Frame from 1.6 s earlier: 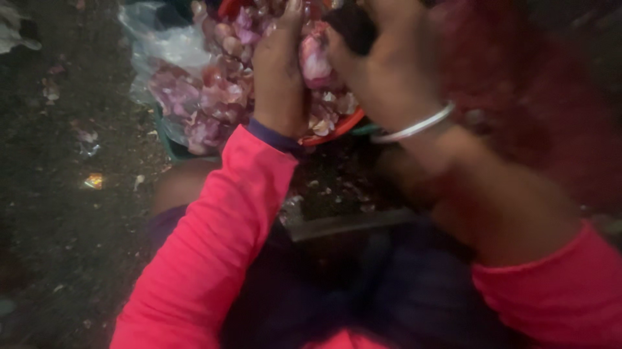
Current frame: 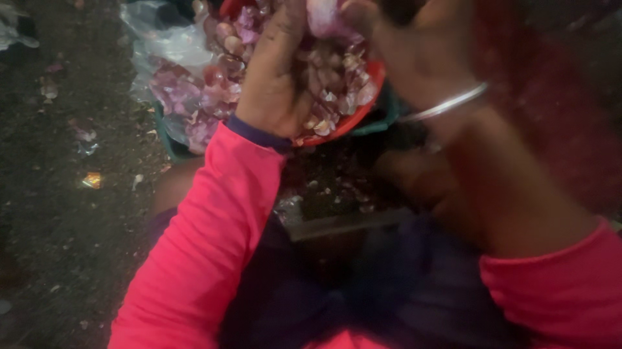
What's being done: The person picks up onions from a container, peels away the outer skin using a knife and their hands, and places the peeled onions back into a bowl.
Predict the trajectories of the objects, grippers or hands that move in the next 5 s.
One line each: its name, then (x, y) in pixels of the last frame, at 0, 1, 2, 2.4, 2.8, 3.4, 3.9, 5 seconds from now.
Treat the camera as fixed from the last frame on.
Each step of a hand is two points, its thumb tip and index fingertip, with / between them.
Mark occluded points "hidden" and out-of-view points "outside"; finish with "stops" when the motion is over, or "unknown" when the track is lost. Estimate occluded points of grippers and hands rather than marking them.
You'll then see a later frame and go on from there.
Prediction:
small red onion: (328, 16) (312, 9) (308, 17) (295, 14) (292, 42) (302, 35) (305, 53) (282, 35)
long knife with red-marked blade: (397, 8) outside outside outside outside outside outside outside
left hand: (287, 3)/(320, 19) (287, 18)/(284, 6) (304, 22)/outside outside outside outside outside outside/(285, 1)
right hand: (356, 15)/outside (331, 32)/outside (338, 46)/outside (329, 41)/outside (328, 42)/(336, 5) (315, 50)/(326, 49) (343, 34)/(341, 46) (351, 33)/(338, 40)

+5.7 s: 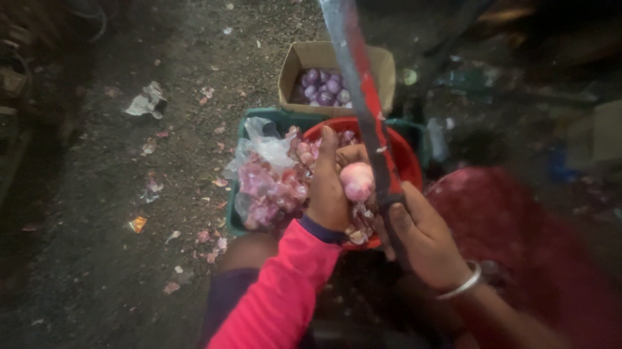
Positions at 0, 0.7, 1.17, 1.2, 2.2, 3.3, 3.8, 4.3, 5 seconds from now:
small red onion: (357, 181) (326, 164) (380, 184) (379, 183) (351, 170) (361, 189) (376, 192) (368, 175) (379, 152)
long knife with red-marked blade: (369, 121) (344, 167) (374, 156) (372, 154) (441, 125) (369, 140) (374, 153) (337, 153) (444, 132)
left hand: (324, 130)/(374, 163) (273, 122)/(342, 130) (332, 143)/(385, 154) (331, 143)/(384, 156) (333, 127)/(358, 150) (317, 137)/(378, 145) (328, 149)/(384, 155) (322, 139)/(362, 144) (383, 159)/(373, 132)
right hand: (395, 203)/(376, 204) (358, 240)/(346, 227) (382, 219)/(363, 233) (382, 217)/(364, 233) (439, 193)/(425, 199) (384, 210)/(373, 213) (376, 218)/(364, 220) (365, 221)/(361, 240) (436, 182)/(431, 180)

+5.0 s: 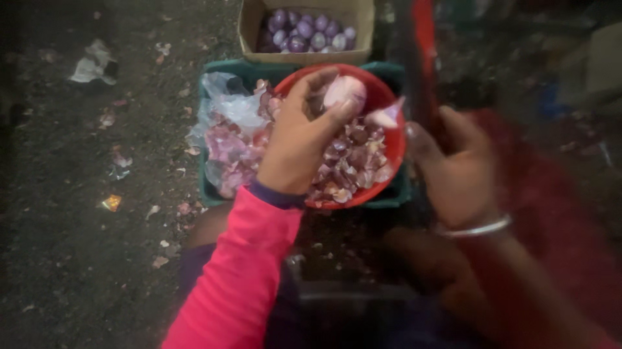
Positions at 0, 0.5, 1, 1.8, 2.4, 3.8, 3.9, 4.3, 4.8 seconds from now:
small red onion: (345, 96) (362, 108) (375, 119) (380, 120) (383, 122) (388, 138) (382, 129) (366, 110) (367, 109)
long knife with red-marked blade: (420, 63) (375, 72) (383, 73) (409, 76) (415, 82) (466, 81) (449, 81) (372, 84) (371, 83)
left hand: (349, 104)/(337, 72) (368, 123)/(368, 86) (389, 144)/(378, 95) (395, 149)/(378, 93) (394, 148)/(382, 95) (373, 147)/(397, 110) (368, 141)/(390, 97) (357, 121)/(356, 73) (360, 117)/(357, 80)
right hand: (412, 125)/(407, 124) (397, 137)/(395, 130) (398, 130)/(395, 125) (408, 129)/(410, 127) (412, 125)/(413, 121) (437, 108)/(437, 113) (429, 110)/(428, 115) (407, 130)/(404, 120) (408, 132)/(409, 118)

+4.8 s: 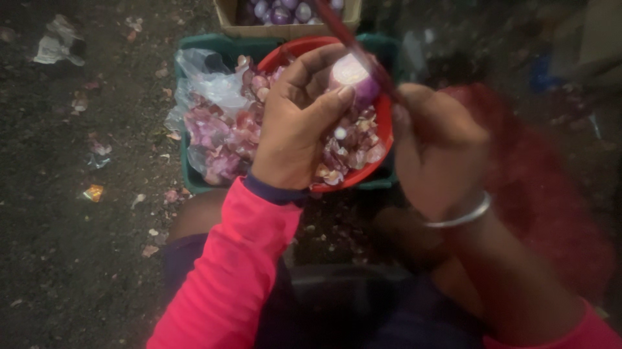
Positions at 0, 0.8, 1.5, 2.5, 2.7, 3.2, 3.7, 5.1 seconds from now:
small red onion: (354, 80) (358, 78) (362, 80) (365, 87) (360, 80) (363, 79) (355, 71) (361, 72)
long knife with red-marked blade: (358, 50) (356, 54) (390, 54) (418, 55) (351, 58) (381, 49) (371, 82) (394, 60)
left hand: (346, 90)/(343, 48) (350, 95)/(353, 46) (360, 101)/(356, 48) (362, 107)/(364, 55) (358, 100)/(355, 49) (357, 103)/(354, 49) (337, 82)/(353, 63) (347, 86)/(358, 54)
right hand: (400, 105)/(400, 90) (393, 104)/(391, 85) (400, 91)/(403, 78) (417, 85)/(417, 77) (396, 97)/(392, 88) (406, 90)/(404, 82) (380, 105)/(384, 92) (402, 89)/(406, 85)

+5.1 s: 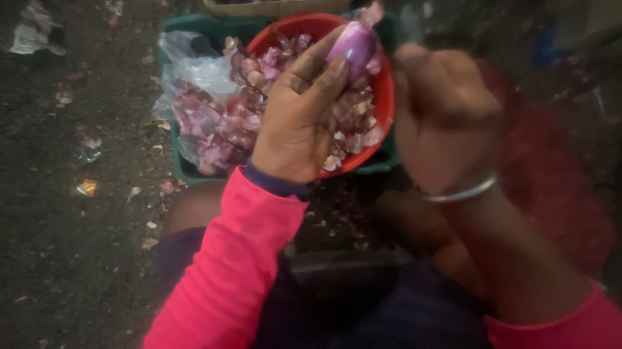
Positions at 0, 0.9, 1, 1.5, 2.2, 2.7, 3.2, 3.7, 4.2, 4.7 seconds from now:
small red onion: (354, 49) (361, 51) (362, 52) (366, 62) (383, 78) (380, 80) (365, 77) (339, 66) (324, 61) (329, 71)
long knife with red-marked blade: (389, 34) (390, 33) (392, 32) (400, 42) (462, 45) (460, 47) (475, 47) (481, 46) (425, 54) (323, 61)
left hand: (339, 65)/(350, 29) (342, 68)/(356, 31) (344, 70)/(355, 27) (364, 86)/(365, 33) (365, 86)/(374, 46) (376, 99)/(381, 46) (333, 75)/(372, 46) (314, 58)/(337, 58) (291, 42)/(330, 51) (295, 47)/(338, 66)
right hand: (397, 66)/(402, 62) (405, 69)/(406, 59) (406, 67)/(408, 57) (395, 79)/(410, 55) (424, 42)/(420, 60) (415, 47)/(414, 66) (437, 44)/(433, 49) (447, 53)/(438, 66) (399, 68)/(394, 74) (366, 93)/(371, 75)

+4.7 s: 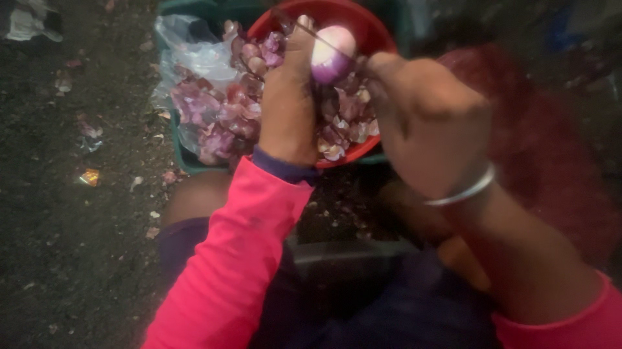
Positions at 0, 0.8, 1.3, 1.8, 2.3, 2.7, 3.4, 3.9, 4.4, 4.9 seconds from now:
small red onion: (332, 54) (338, 58) (358, 68) (370, 80) (348, 61) (365, 68) hidden hidden hidden hidden
long knife with red-marked blade: (326, 43) (359, 50) (380, 48) (440, 45) (391, 50) (415, 53) hidden hidden hidden hidden
left hand: (296, 29)/(342, 50) (305, 24)/(350, 50) (335, 33)/(369, 72) (348, 36)/(371, 96) (327, 51)/(357, 78) (339, 65)/(367, 85) (377, 160)/(364, 142) (375, 163)/(372, 159) (381, 162)/(371, 150) (386, 156)/(371, 143)
right hand: (372, 77)/(377, 57) (389, 62)/(390, 53) (389, 73)/(399, 63) (422, 48)/(427, 44) (367, 98)/(372, 44) (360, 110)/(380, 38) (351, 26)/(366, 7) (363, 37)/(375, 31) (349, 68)/(358, 63) (342, 82)/(361, 55)

